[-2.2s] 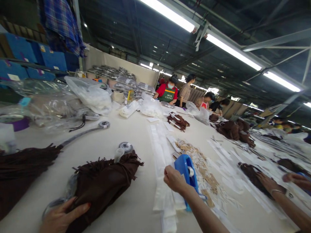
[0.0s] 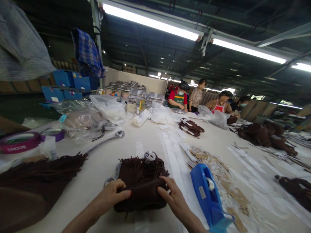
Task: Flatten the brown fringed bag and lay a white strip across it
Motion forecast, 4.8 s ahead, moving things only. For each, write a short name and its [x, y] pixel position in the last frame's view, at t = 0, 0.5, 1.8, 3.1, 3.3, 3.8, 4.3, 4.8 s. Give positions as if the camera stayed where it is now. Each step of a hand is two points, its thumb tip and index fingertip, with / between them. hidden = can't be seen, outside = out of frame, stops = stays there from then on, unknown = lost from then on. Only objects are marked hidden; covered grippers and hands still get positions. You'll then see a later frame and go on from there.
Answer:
left hand: [130, 191]/[124, 196] [131, 192]/[124, 186] [143, 187]/[136, 189] [125, 197]/[118, 196] [130, 191]/[127, 187] [132, 186]/[128, 187] [121, 187]/[115, 188] [122, 187]/[119, 191]
right hand: [160, 190]/[159, 180] [159, 196]/[161, 186] [142, 194]/[145, 187] [151, 185]/[154, 185] [152, 181]/[154, 182] [150, 172]/[150, 172] [149, 176]/[149, 179] [154, 186]/[160, 180]

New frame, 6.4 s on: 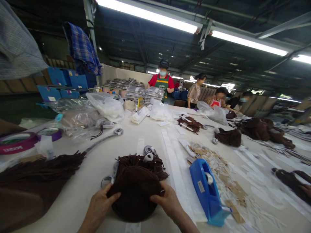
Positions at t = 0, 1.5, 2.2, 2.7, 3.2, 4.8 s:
left hand: [121, 192]/[119, 189] [111, 198]/[113, 202] [105, 202]/[112, 207] [136, 203]/[147, 193] [135, 217]/[144, 207] unknown
right hand: [153, 196]/[154, 188] [157, 199]/[155, 194] [162, 202]/[157, 204] [163, 203]/[156, 201] [146, 212]/[138, 206] unknown

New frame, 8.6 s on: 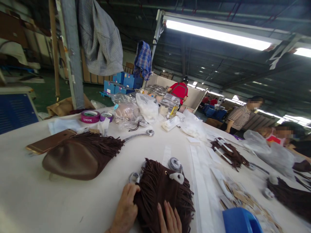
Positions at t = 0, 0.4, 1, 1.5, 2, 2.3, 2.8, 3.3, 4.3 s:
left hand: [131, 203]/[140, 197] [135, 198]/[136, 199] [137, 201]/[137, 197] [136, 198]/[139, 188] [143, 187]/[141, 192] [144, 190]/[140, 190] [145, 185]/[143, 185] [141, 219]/[143, 208] [155, 227]/[169, 207]

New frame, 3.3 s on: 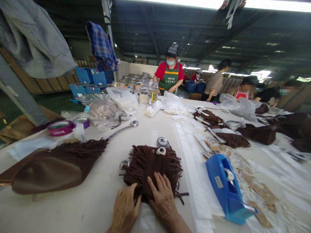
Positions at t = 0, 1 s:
left hand: [136, 194]/[136, 186] [152, 195]/[159, 176]
right hand: [149, 195]/[148, 178] [182, 197]/[181, 185]

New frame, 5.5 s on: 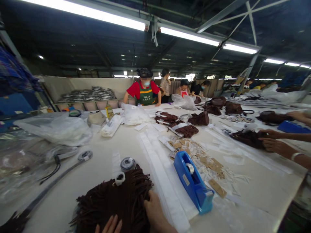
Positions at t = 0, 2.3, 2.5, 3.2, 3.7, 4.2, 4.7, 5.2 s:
brown fringed bag: [116, 203] hidden hidden [112, 206] [107, 222] [108, 222] [111, 223] [108, 223]
right hand: [139, 200]/[136, 194] [166, 166]/[162, 161] [163, 165]/[160, 160] [153, 195]/[154, 195] outside/[119, 231] outside/[139, 230] [155, 199]/[147, 198] [152, 232]/[139, 219]

